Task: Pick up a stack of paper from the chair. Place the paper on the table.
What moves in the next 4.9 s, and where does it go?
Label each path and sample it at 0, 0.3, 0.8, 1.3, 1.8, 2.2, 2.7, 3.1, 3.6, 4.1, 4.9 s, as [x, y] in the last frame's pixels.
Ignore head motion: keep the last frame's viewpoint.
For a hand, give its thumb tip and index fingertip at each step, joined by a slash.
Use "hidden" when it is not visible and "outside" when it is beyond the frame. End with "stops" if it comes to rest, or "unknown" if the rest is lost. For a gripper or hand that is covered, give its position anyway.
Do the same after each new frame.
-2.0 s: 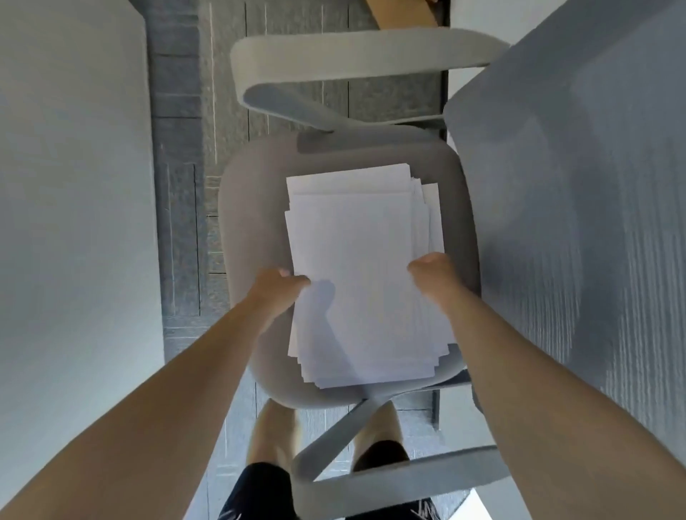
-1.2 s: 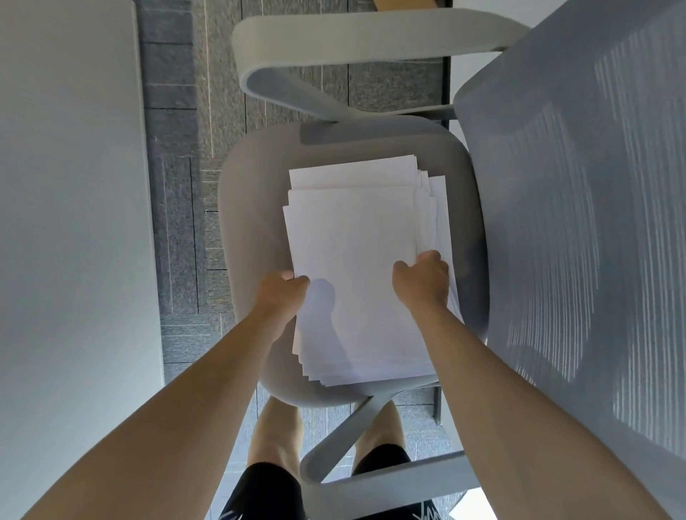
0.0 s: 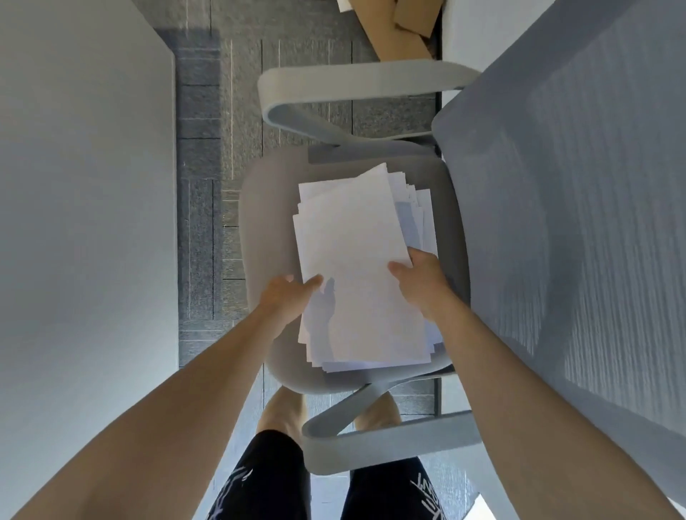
stack of white paper: [361, 270] [354, 198] hidden hidden hidden hidden hidden hidden hidden outside outside
left hand: [321, 271]/[291, 273] [235, 189]/[270, 212] unknown
right hand: [393, 260]/[384, 254] [447, 179]/[426, 166] unknown

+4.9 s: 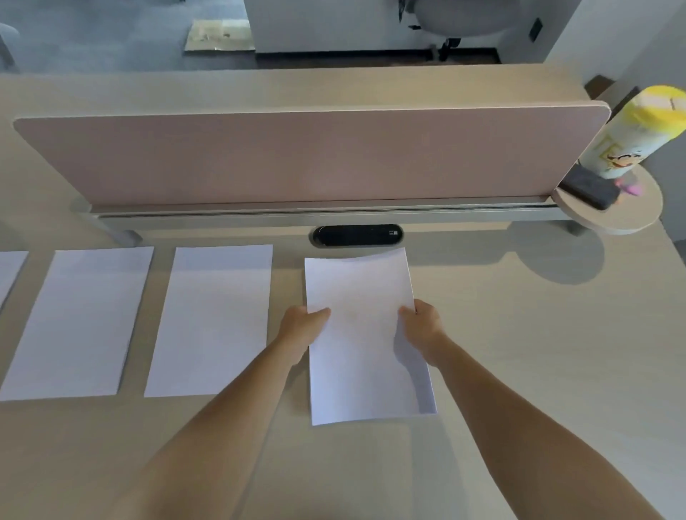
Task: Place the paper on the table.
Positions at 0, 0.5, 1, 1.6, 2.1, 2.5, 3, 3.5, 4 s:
stack of white paper: [364, 333] [364, 325] stops
left hand: [328, 311]/[317, 323] [312, 315]/[311, 317] [318, 301]/[311, 303] [314, 307]/[299, 312] [282, 315]/[279, 312] [197, 358]/[203, 360] [177, 386]/[181, 392] [176, 405]/[182, 411] [178, 404]/[187, 404]
right hand: [406, 312]/[399, 319] [414, 316]/[415, 317] [412, 310]/[416, 312] [410, 311]/[412, 319] [354, 283]/[362, 273] [239, 254]/[248, 240] [233, 258]/[246, 241] [231, 272]/[242, 254] [230, 269]/[243, 249]

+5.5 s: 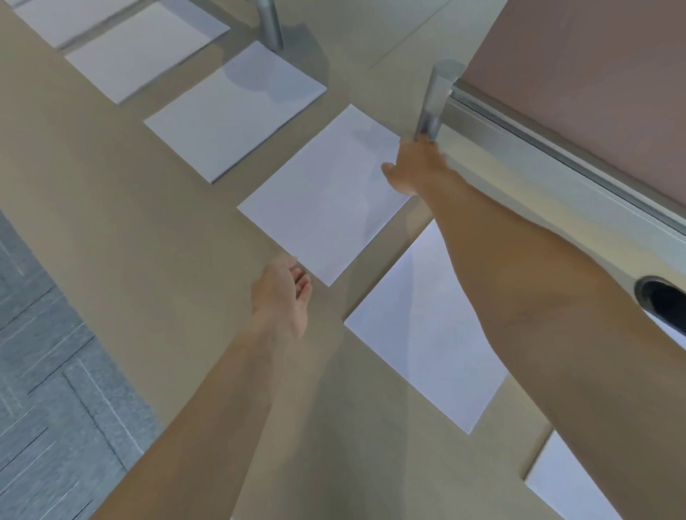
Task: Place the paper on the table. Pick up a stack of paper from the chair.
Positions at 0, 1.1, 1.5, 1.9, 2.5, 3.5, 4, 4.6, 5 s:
left hand: [297, 262]/[303, 264] [282, 271]/[288, 281] [335, 331]/[337, 330] outside unknown
right hand: [388, 161]/[408, 140] [384, 173]/[404, 155] [444, 261]/[443, 260] outside unknown

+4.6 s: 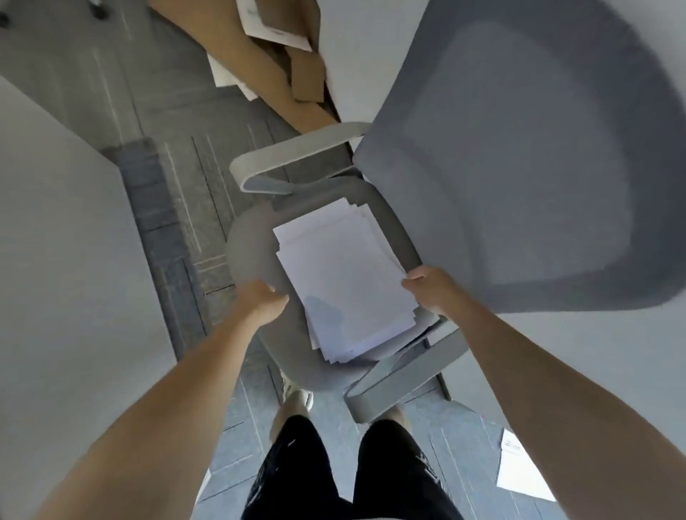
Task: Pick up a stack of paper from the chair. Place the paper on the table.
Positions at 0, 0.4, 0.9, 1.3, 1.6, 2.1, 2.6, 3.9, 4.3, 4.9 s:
stack of white paper: [345, 281] [342, 279] [339, 284] [342, 280] [341, 260] [276, 299] outside hidden hidden hidden
left hand: [282, 298]/[278, 313] [310, 295]/[306, 301] [315, 290]/[307, 306] [314, 290]/[304, 298] [298, 266]/[290, 282] [193, 302]/[209, 303] unknown
right hand: [401, 280]/[406, 278] [374, 268]/[379, 276] [369, 262]/[375, 268] [368, 258]/[363, 266] [366, 229]/[363, 242] [279, 232]/[274, 243] unknown

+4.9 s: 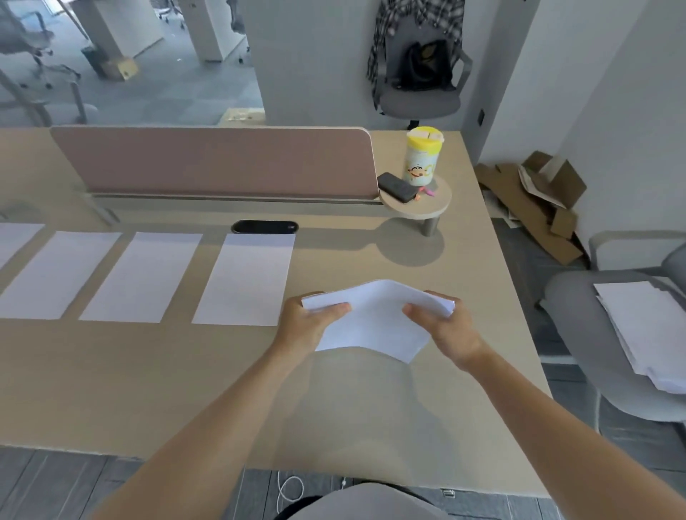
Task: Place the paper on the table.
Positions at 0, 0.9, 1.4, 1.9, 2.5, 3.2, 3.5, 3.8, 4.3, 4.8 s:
stack of white paper: [377, 318] [364, 284] [364, 301] [365, 298] [363, 293] [364, 294] [364, 292] [363, 292] [362, 288] [358, 277]
left hand: [348, 307]/[345, 304] [330, 230]/[328, 229] [313, 271]/[309, 277] [318, 276]/[315, 271] [323, 273]/[318, 268] [323, 275]/[316, 267] [317, 287]/[313, 282] [317, 290]/[316, 291] [317, 289]/[313, 293] [308, 316]/[305, 323]
right hand: [405, 307]/[401, 309] [403, 276]/[392, 271] [388, 284]/[380, 281] [389, 277]/[400, 275] [390, 277]/[398, 269] [390, 277]/[403, 275] [400, 288]/[403, 292] [400, 290]/[400, 293] [404, 289]/[405, 294] [424, 311]/[422, 310]

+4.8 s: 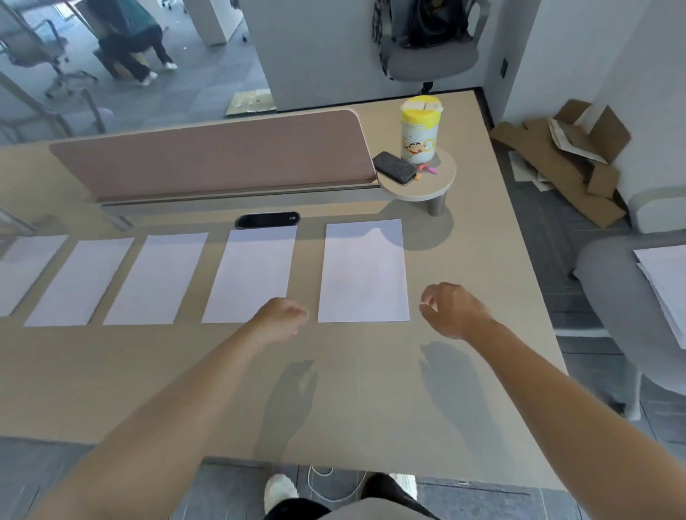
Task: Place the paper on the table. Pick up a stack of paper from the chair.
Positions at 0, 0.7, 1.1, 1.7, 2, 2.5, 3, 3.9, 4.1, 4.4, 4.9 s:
stack of white paper: [667, 289] [667, 289] [667, 289] [667, 289] [667, 289] [667, 289] [667, 289] outside outside outside outside
left hand: [301, 317]/[297, 324] [452, 467]/[460, 477] outside outside outside outside outside/[673, 283] [682, 295]/[679, 300] [677, 297]/[654, 303] outside/[675, 303] outside/[673, 309]
right hand: [423, 303]/[422, 301] outside outside outside outside outside outside outside outside outside outside

